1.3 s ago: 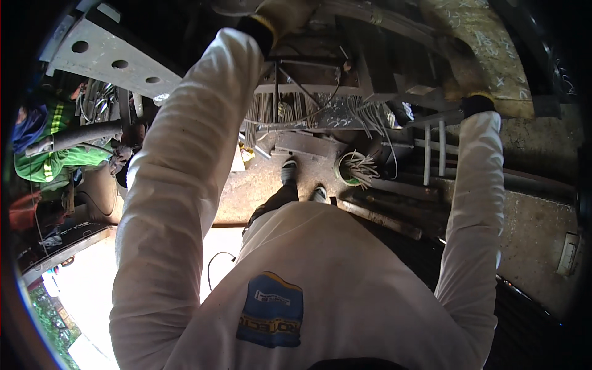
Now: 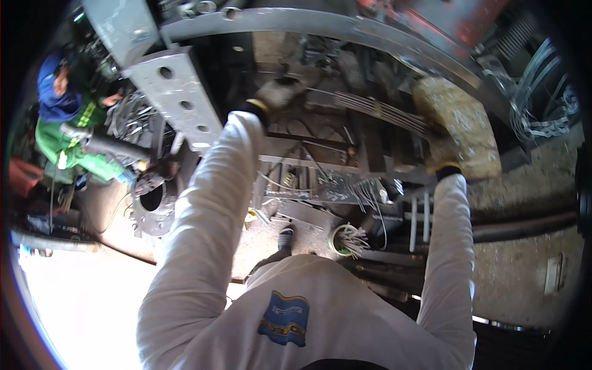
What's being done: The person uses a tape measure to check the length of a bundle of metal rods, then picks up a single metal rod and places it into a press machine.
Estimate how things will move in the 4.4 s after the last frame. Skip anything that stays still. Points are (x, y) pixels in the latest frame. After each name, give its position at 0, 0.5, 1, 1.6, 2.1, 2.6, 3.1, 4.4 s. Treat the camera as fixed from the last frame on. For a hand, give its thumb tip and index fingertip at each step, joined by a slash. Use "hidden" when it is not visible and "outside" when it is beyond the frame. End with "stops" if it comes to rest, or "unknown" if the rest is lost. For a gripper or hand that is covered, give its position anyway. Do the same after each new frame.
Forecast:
single thin metal rod: (344, 97) (319, 92) (305, 91) (283, 89) (276, 90) (259, 52) (317, 165) hidden
tied bundle of metal rods: (381, 111) (381, 111) (381, 111) (381, 111) (393, 117) (376, 109) (391, 121) hidden
left hand: (305, 87)/(306, 84) (266, 82)/(264, 78) (244, 72)/(239, 69) (228, 68)/(219, 69) (249, 74)/(252, 69) (241, 51)/(237, 49) (331, 173)/(335, 165) (240, 271)/(240, 270)
right hand: (426, 136)/(430, 125) (430, 142)/(428, 128) (428, 139)/(433, 132) (401, 135)/(417, 120) (355, 116)/(362, 98) (353, 117)/(360, 97) (337, 224)/(331, 204) (289, 188)/(291, 173)

